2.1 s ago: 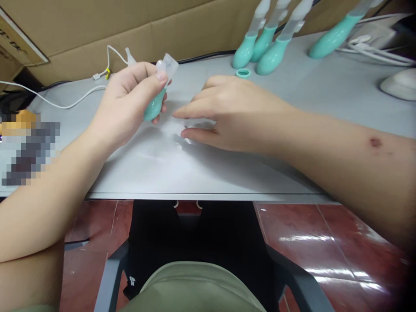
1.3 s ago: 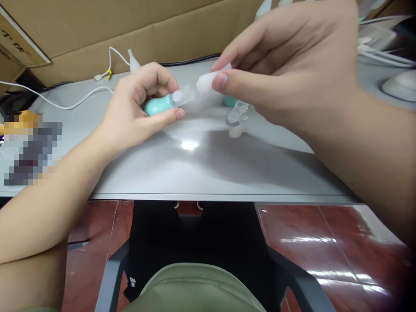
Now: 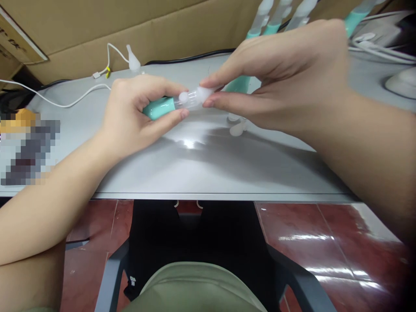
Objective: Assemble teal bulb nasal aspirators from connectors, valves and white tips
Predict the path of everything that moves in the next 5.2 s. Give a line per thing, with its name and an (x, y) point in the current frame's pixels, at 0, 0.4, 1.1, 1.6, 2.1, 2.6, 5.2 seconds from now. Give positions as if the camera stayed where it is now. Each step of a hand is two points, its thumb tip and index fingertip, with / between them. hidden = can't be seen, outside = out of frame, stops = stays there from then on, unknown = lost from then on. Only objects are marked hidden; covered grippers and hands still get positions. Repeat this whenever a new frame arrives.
teal bulb with clear connector: (164, 107) (166, 107) (168, 110) (171, 111) (163, 95) (178, 93) hidden
white aspirator tip: (204, 94) (204, 94) (203, 96) (200, 97) (204, 67) (178, 37) (189, 56)
white aspirator tip: (238, 129) (238, 129) (238, 129) (238, 129) (238, 129) (238, 129) (199, 93)
left hand: (196, 114)/(186, 103) (199, 111)/(190, 102) (195, 111)/(191, 95) (187, 110)/(190, 95) (200, 97)/(188, 86) (200, 81)/(179, 68) (213, 104)/(205, 92)
right hand: (202, 97)/(198, 94) (202, 96)/(200, 93) (193, 111)/(200, 98) (193, 114)/(205, 102) (212, 67)/(200, 41) outside/(245, 37) unknown

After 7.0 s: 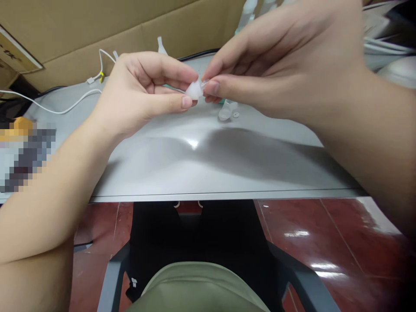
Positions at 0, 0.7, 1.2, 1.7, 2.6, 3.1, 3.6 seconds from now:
white aspirator tip: (194, 90) (195, 90) (197, 93) (198, 94) (201, 99) (196, 92) (175, 130)
small clear valve: (203, 86) (203, 87) (204, 91) (205, 92) (207, 98) (204, 91) hidden
left hand: (201, 116)/(196, 81) (205, 113)/(191, 89) (204, 111)/(192, 91) (206, 114)/(190, 96) (201, 112)/(195, 103) (196, 97)/(193, 88) (175, 130)/(178, 133)
right hand: (201, 87)/(204, 84) (198, 97)/(207, 86) (194, 98)/(202, 89) (196, 100)/(206, 89) (200, 102)/(206, 94) (199, 92)/(201, 91) unknown

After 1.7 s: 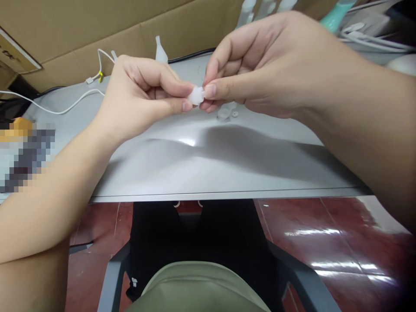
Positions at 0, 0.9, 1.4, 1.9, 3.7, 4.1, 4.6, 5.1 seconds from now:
white aspirator tip: (196, 95) (200, 100) (195, 94) (174, 131) (178, 130) stops
clear plastic connector: (226, 111) (226, 111) (226, 111) (226, 111) (182, 88) (185, 87) (186, 83) (191, 90)
small round white valve cap: (235, 114) (235, 114) (235, 114) (235, 114) (229, 118) (214, 100) (213, 82) (202, 87)
left hand: (204, 116)/(189, 97) (200, 113)/(194, 104) (195, 99)/(191, 90) (174, 130)/(177, 133) (194, 99)/(191, 84) (184, 96)/(196, 58) (186, 94)/(195, 63) (191, 89)/(200, 95)
right hand: (195, 102)/(204, 91) (199, 104)/(205, 96) (198, 93)/(200, 92) unknown

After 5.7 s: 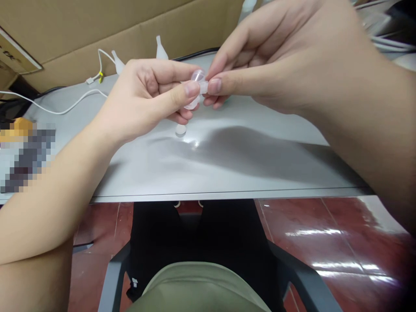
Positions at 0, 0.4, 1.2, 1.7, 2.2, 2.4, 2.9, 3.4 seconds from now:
clear plastic connector: (195, 89) (196, 89) (196, 87) (198, 95) (198, 91) (197, 92) (201, 78) (203, 80)
small round white valve cap: (204, 87) (205, 89) (198, 78) hidden hidden hidden (198, 77) (195, 79)
left hand: (204, 87)/(216, 89) (205, 89)/(218, 83) (195, 88)/(216, 83) (205, 81)/(206, 79) (205, 74)/(205, 75) (204, 77)/(207, 74) (207, 83)/(201, 74) (206, 96)/(201, 81)
right hand: (201, 86)/(205, 79) (194, 95)/(210, 80) (210, 92)/(195, 64) (203, 95)/(208, 83) (206, 89)/(209, 85) (203, 91)/(207, 86) (202, 81)/(204, 72) (201, 84)/(195, 73)

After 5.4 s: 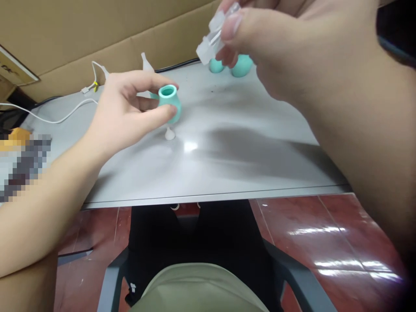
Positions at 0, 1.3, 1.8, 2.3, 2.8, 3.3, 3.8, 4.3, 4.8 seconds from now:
clear plastic connector: hidden (185, 83) (186, 86) (186, 89) (185, 93) (185, 95) stops
teal bulb: (170, 103) (152, 101) (154, 102) (155, 103) (155, 105) (157, 107) stops
small round white valve cap: hidden (186, 75) (186, 77) (186, 81) (186, 85) (187, 88) (185, 87) (185, 89) (184, 91)
left hand: (187, 119)/(181, 96) (173, 108)/(176, 93) (179, 106)/(178, 99) (183, 106)/(181, 96) (176, 107)/(183, 96) stops

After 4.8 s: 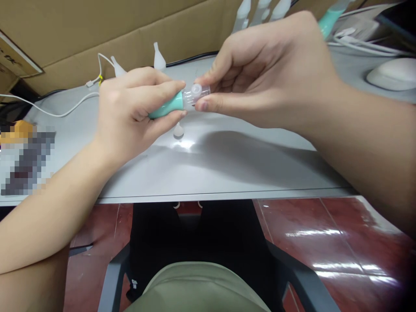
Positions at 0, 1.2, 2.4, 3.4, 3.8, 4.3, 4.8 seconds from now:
white aspirator tip: (179, 131) (179, 131) (197, 88) (199, 102) stops
clear plastic connector: (196, 95) (182, 75) (181, 96) (184, 106) stops
teal bulb: (167, 106) (163, 108) (156, 107) (159, 112) stops
small round white valve cap: (196, 89) hidden (178, 91) (182, 99) stops
left hand: (187, 109)/(197, 97) (191, 79)/(180, 100) (185, 112)/(177, 110) (197, 119)/(180, 118) (196, 121)/(177, 126) (196, 118)/(176, 127) (204, 119)/(179, 123)
right hand: (188, 116)/(200, 94) (188, 133)/(181, 126) (188, 99)/(205, 79) (196, 108)/(198, 102) (197, 106)/(201, 105) stops

